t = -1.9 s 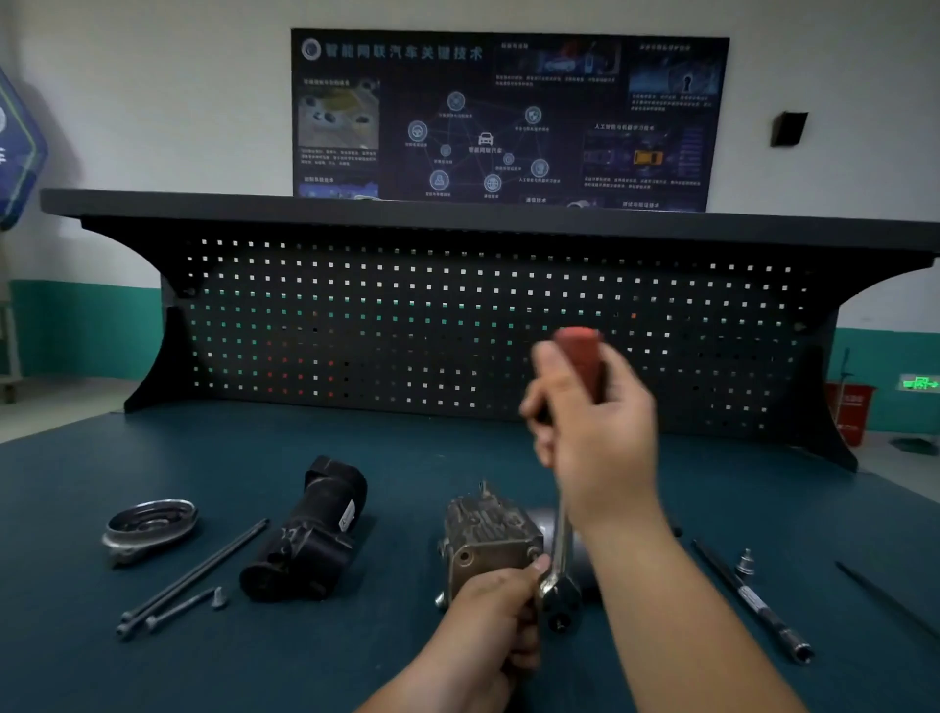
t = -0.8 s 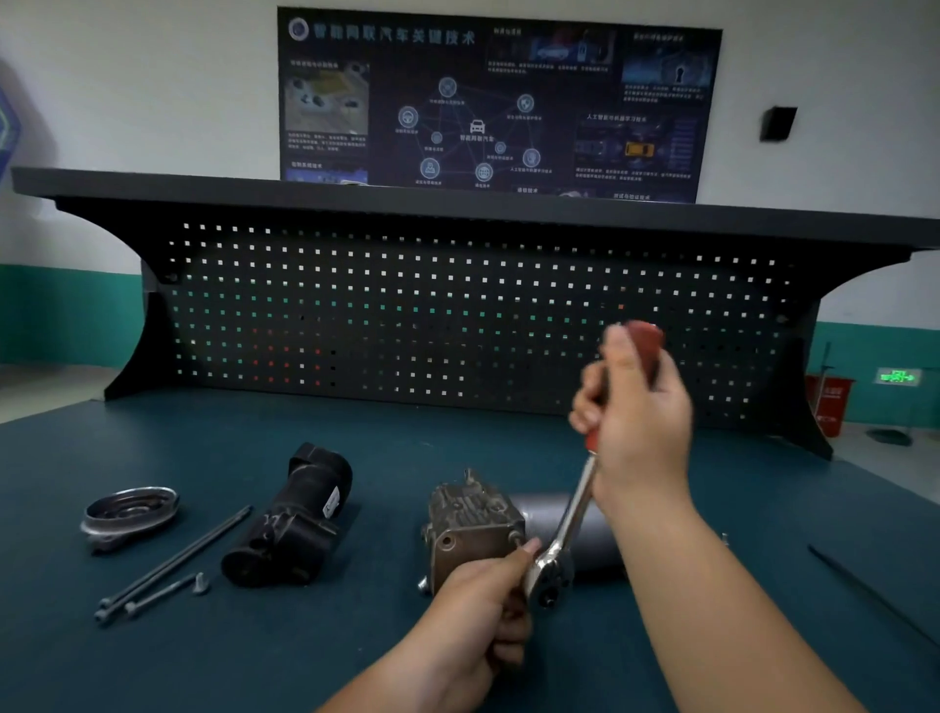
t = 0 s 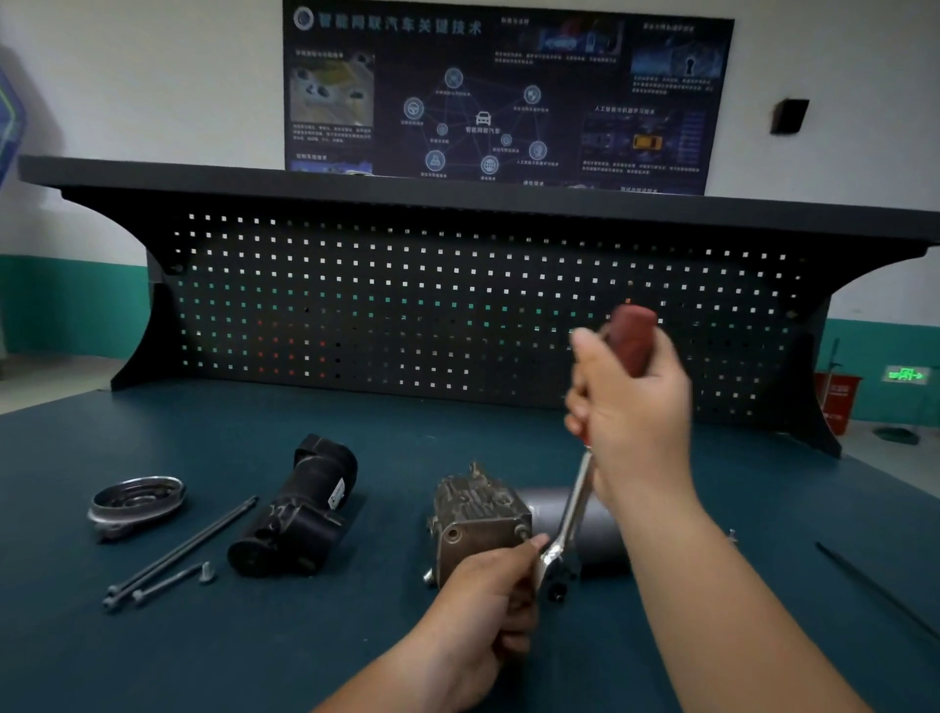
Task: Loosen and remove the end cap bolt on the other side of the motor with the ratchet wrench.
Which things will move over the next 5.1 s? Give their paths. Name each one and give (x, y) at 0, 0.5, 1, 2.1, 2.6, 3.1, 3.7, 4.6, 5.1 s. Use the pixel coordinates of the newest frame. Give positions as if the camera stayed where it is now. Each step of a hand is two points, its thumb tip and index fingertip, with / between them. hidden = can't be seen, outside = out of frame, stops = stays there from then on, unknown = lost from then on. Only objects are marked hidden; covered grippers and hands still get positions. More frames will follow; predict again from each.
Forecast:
red-handled ratchet wrench: (593, 441) (615, 457) (658, 491) (661, 515) (485, 456) (660, 550) (479, 462) (645, 475) (517, 444)
silver motor with metal end housing: (535, 525) (535, 524) (533, 524) (536, 524) (532, 526) (535, 523) (516, 530) (535, 523) (524, 522)
left hand: (550, 537)/(536, 580) (548, 541)/(530, 575) (545, 539)/(512, 572) (548, 536)/(531, 595) (527, 564)/(516, 581) (543, 532)/(527, 589) (526, 564)/(517, 574) (537, 531)/(516, 574) (533, 555)/(513, 582)
right hand: (571, 331)/(595, 341) (614, 353)/(637, 359) (690, 396)/(709, 405) (701, 444)/(709, 461) (390, 389)/(400, 383) (709, 497)/(722, 515) (383, 390)/(410, 393) (674, 377)/(690, 388) (434, 363)/(459, 368)

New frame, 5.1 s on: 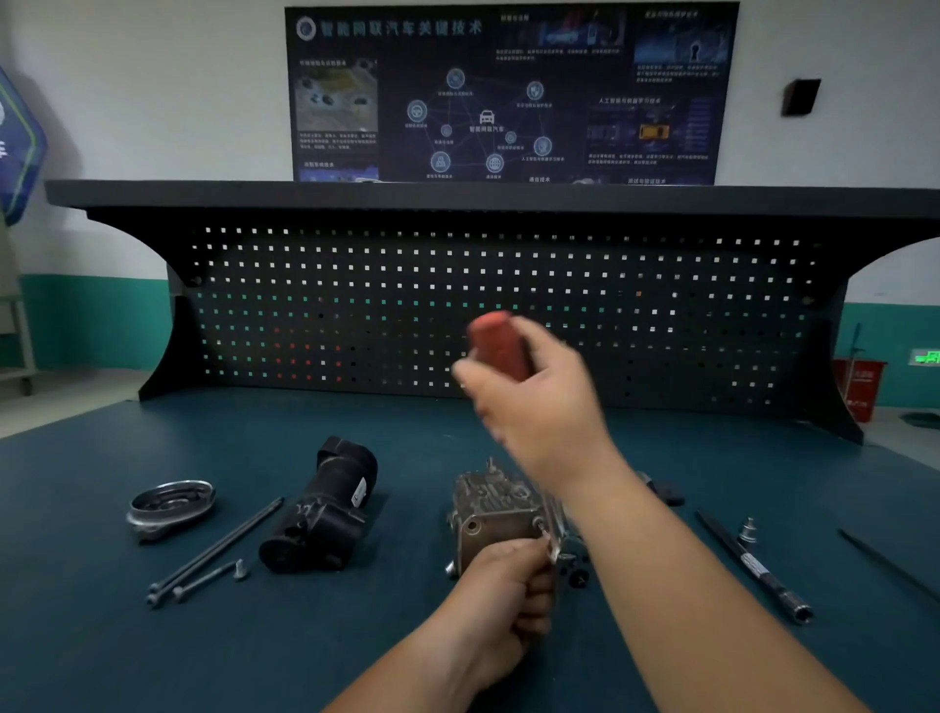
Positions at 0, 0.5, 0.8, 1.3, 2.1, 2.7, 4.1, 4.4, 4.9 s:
red-handled ratchet wrench: (532, 438) (663, 521) (654, 471) (480, 491) (650, 513) (498, 463) (517, 462) (581, 455) (636, 474)
silver motor with metal end housing: (542, 515) (553, 515) (552, 515) (573, 517) (544, 509) stops
left hand: (552, 546)/(533, 572) (562, 526)/(546, 577) (559, 527)/(541, 583) (539, 548)/(551, 560) (544, 513)/(523, 553) (534, 549)/(538, 565) (521, 567)/(528, 578) (537, 545)/(531, 559) (519, 502)/(510, 546)
right hand: (449, 363)/(474, 367) (710, 460)/(714, 477) (691, 406)/(714, 389) (424, 498)/(431, 411) (682, 466)/(661, 487) (457, 470)/(459, 425) (481, 453)/(483, 463) (544, 414)/(541, 443) (640, 427)/(619, 448)

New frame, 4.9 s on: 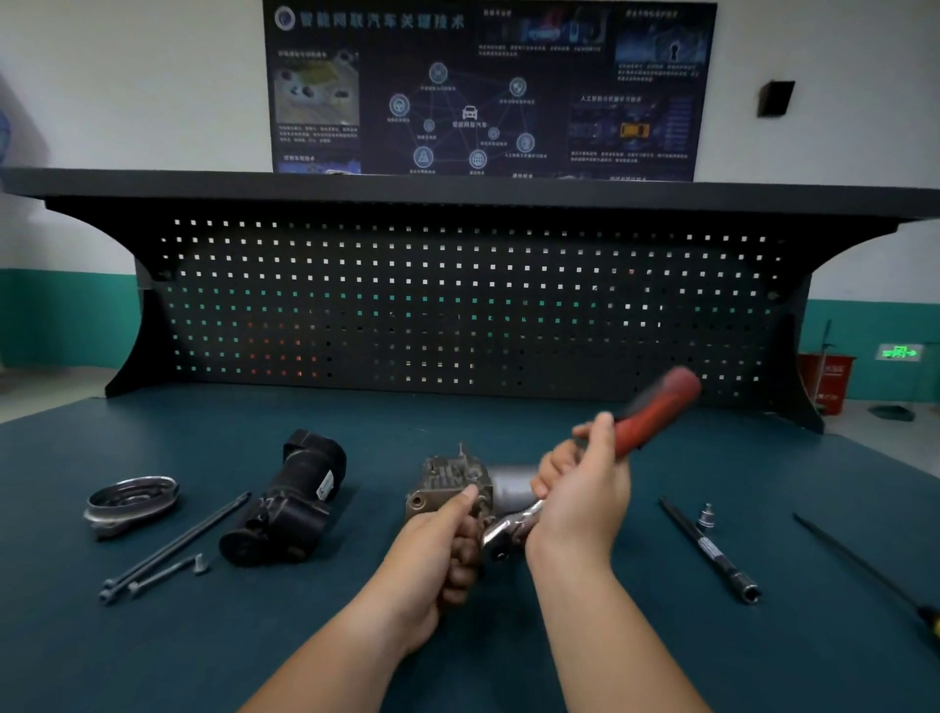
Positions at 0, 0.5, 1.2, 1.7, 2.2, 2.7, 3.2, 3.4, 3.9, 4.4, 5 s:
red-handled ratchet wrench: (590, 460) (508, 445) (577, 444) (555, 437) (602, 462) (560, 434) (530, 425) (491, 429) (602, 461) (568, 429) (506, 431)
left hand: (479, 490)/(467, 533) (467, 505)/(462, 459) (463, 506)/(462, 483) (467, 483)/(457, 519) (507, 506)/(494, 550) (504, 512)/(481, 542) (498, 542)/(493, 558) (499, 539)/(490, 550) (503, 509)/(479, 534) (505, 515)/(490, 543) (499, 542)/(484, 546)
right hand: (595, 415)/(574, 435) (478, 418)/(476, 434) (574, 395)/(563, 422) (524, 390)/(518, 420) (603, 412)/(585, 432) (530, 394)/(526, 406) (526, 389)/(510, 400) (470, 405)/(463, 407) (627, 420)/(597, 420) (579, 389)/(546, 390) (497, 401)/(478, 406)

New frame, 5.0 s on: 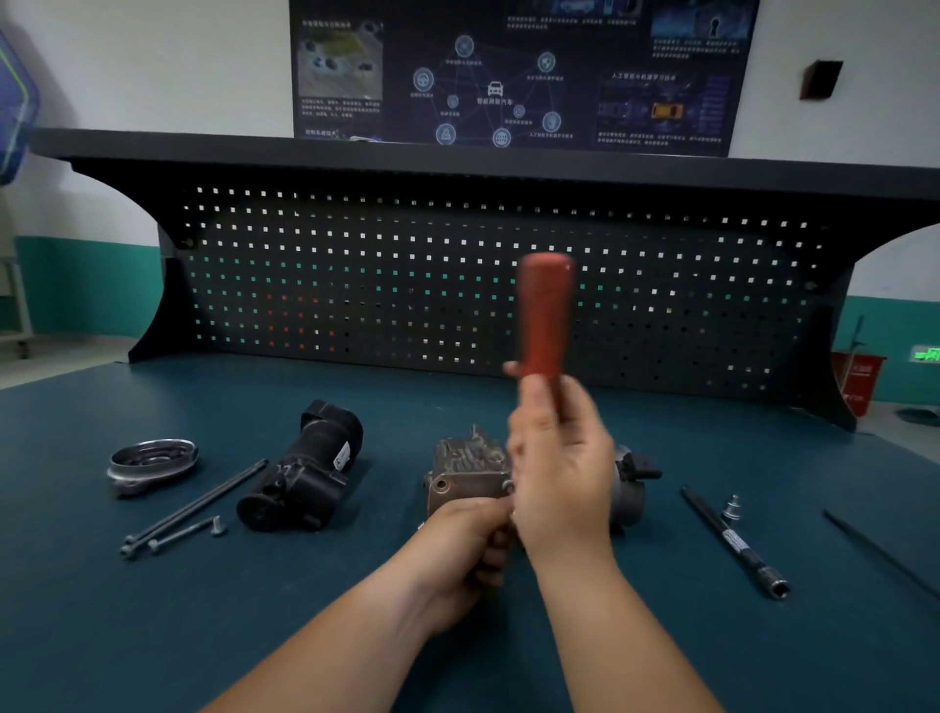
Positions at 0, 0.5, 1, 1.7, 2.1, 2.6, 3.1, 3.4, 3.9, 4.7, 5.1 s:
red-handled ratchet wrench: (538, 404) (516, 404) (582, 406) (526, 410) (595, 412) (555, 400) (636, 441) (614, 420) (522, 404) (516, 400) (633, 461)
left hand: (519, 521)/(505, 524) (532, 516)/(513, 529) (518, 485)/(526, 522) (517, 524)/(500, 541) (523, 507)/(510, 517) (526, 503)/(495, 531) (534, 490)/(507, 515) (533, 490)/(511, 542) (515, 528)/(513, 529) (522, 525)/(512, 536) (536, 491)/(508, 518)
right hand: (530, 372)/(508, 378) (485, 384)/(478, 388) (584, 362)/(558, 378) (492, 403)/(487, 397) (560, 388)/(567, 378) (546, 360)/(519, 373) (665, 403)/(625, 405) (643, 372)/(600, 384) (505, 380)/(484, 390) (505, 380)/(484, 387) (671, 419)/(634, 418)

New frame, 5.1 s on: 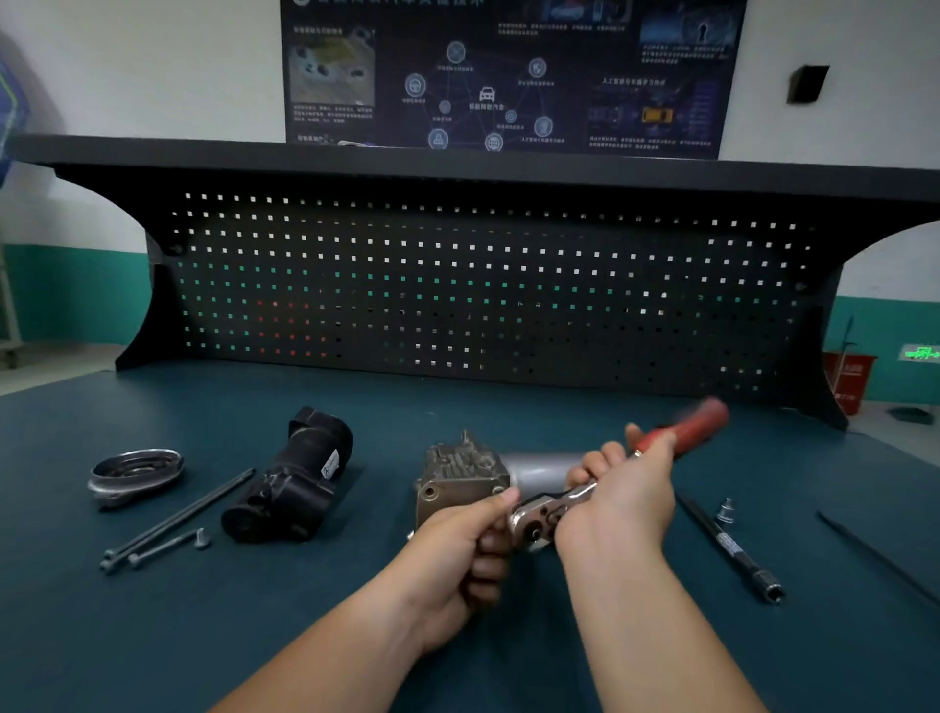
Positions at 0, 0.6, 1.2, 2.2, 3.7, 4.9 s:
red-handled ratchet wrench: (624, 466) (610, 426) (512, 408) (592, 412) (625, 454) (594, 416)
left hand: (526, 498)/(497, 526) (525, 499)/(504, 521) (515, 520)/(493, 535) (522, 514)/(495, 528) (519, 501)/(505, 529) (501, 482)/(475, 507)
right hand: (662, 423)/(625, 421) (627, 387)/(595, 395) (500, 385)/(478, 398) (587, 364)/(559, 388) (659, 408)/(619, 412) (603, 363)/(550, 394)

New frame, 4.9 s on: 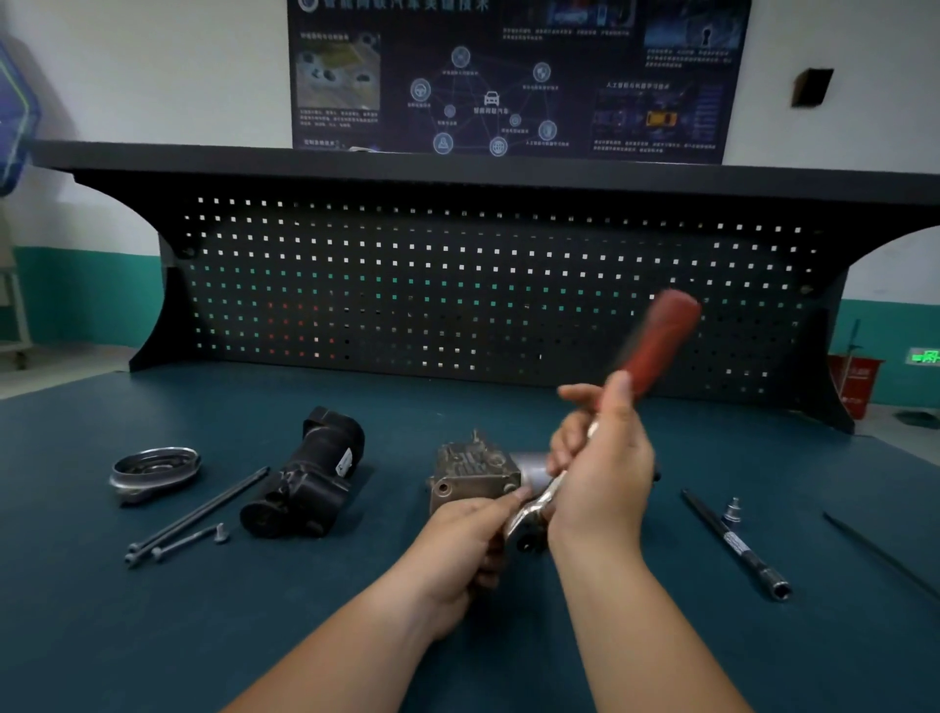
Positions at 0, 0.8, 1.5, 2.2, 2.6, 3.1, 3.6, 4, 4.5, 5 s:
red-handled ratchet wrench: (605, 415) (620, 422) (513, 403) (631, 454) (581, 405) (534, 409) (618, 426) (506, 416) (627, 440) (583, 410)
left hand: (513, 479)/(488, 503) (536, 493)/(504, 524) (511, 524)/(501, 543) (521, 489)/(502, 517) (523, 501)/(505, 532) (515, 529)/(506, 538) (526, 491)/(507, 519) (506, 535)/(510, 538) (525, 485)/(515, 516) (511, 482)/(498, 530)
right hand: (614, 363)/(562, 394) (637, 375)/(581, 399) (480, 394)/(472, 372) (618, 418)/(621, 418) (534, 398)/(540, 368) (491, 406)/(486, 384) (572, 409)/(584, 393) (470, 422)/(451, 404) (582, 418)/(598, 405) (534, 403)/(535, 379)

